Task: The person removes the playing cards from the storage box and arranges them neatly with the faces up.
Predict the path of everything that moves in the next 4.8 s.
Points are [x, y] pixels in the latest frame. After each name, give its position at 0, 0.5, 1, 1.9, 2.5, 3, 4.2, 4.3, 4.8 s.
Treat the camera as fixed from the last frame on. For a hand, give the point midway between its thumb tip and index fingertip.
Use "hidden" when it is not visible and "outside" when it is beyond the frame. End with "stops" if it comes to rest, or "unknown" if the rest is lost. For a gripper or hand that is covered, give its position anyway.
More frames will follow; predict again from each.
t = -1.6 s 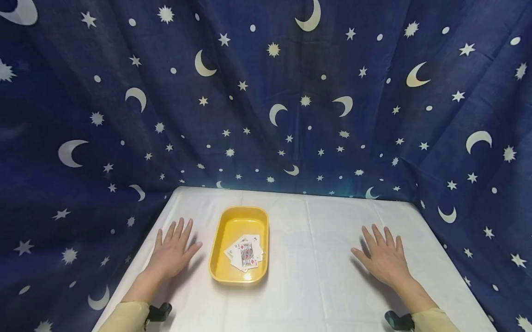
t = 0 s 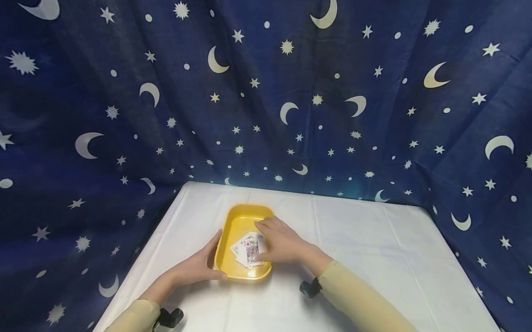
red diamond face card: [253, 255] [253, 253] [252, 253] [251, 251] [250, 240] [294, 212] [303, 230] stops
right hand: [257, 241] [256, 253] [257, 257] [256, 253] [252, 243] [298, 215] [308, 234] stops

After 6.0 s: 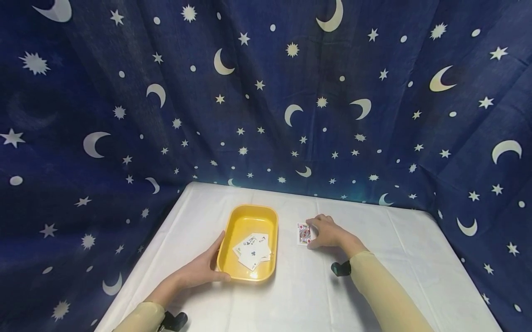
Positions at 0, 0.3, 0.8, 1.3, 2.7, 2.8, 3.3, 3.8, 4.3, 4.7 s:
ace of clubs card: [254, 253] [254, 253] [254, 253] [254, 253] [248, 252] [248, 253] [249, 252] [254, 240] [279, 225] [308, 221]
right hand: [309, 235] [305, 224] [271, 233] [259, 254] [254, 259] [255, 259] [254, 258] [257, 243] [284, 226] [314, 223]

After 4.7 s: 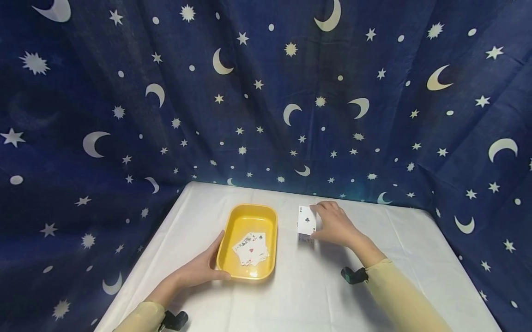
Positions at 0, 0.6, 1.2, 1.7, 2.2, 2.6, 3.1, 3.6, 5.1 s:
ace of clubs card: [307, 219] [326, 229] [328, 233] stops
right hand: [313, 222] [332, 230] [334, 237] stops

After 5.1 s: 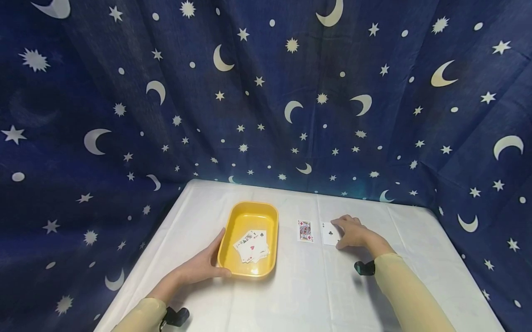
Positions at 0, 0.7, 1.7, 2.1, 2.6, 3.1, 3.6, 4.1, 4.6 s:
right hand: [337, 236] [334, 227] [266, 233] [260, 252] [257, 253] stops

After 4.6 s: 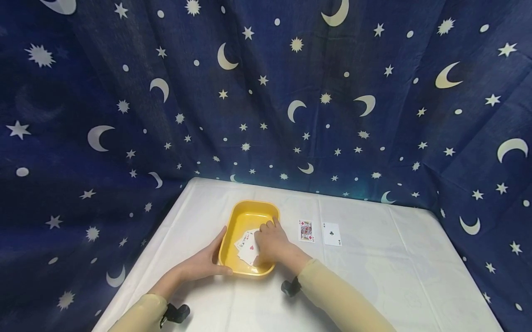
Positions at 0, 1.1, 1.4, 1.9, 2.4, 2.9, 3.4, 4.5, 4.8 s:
ace of hearts card: [251, 248] [277, 222] [300, 217] [327, 221] [350, 232] [357, 237] stops
right hand: [258, 254] [281, 223] [306, 218] [334, 222] [356, 234] [364, 241] stops

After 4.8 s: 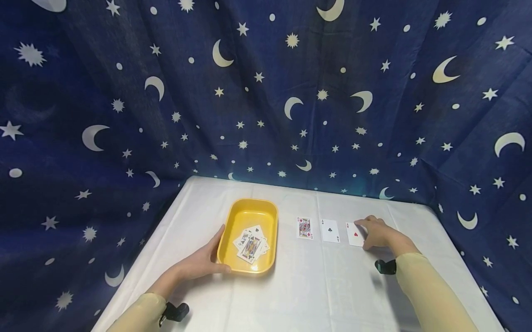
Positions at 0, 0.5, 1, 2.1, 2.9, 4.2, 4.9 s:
black king face card: [251, 248] [251, 248] [251, 248] [251, 248] [250, 247] [249, 246] [259, 232]
right hand: [363, 237] [363, 237] [360, 232] [267, 235] [255, 254] [255, 252] [262, 233]

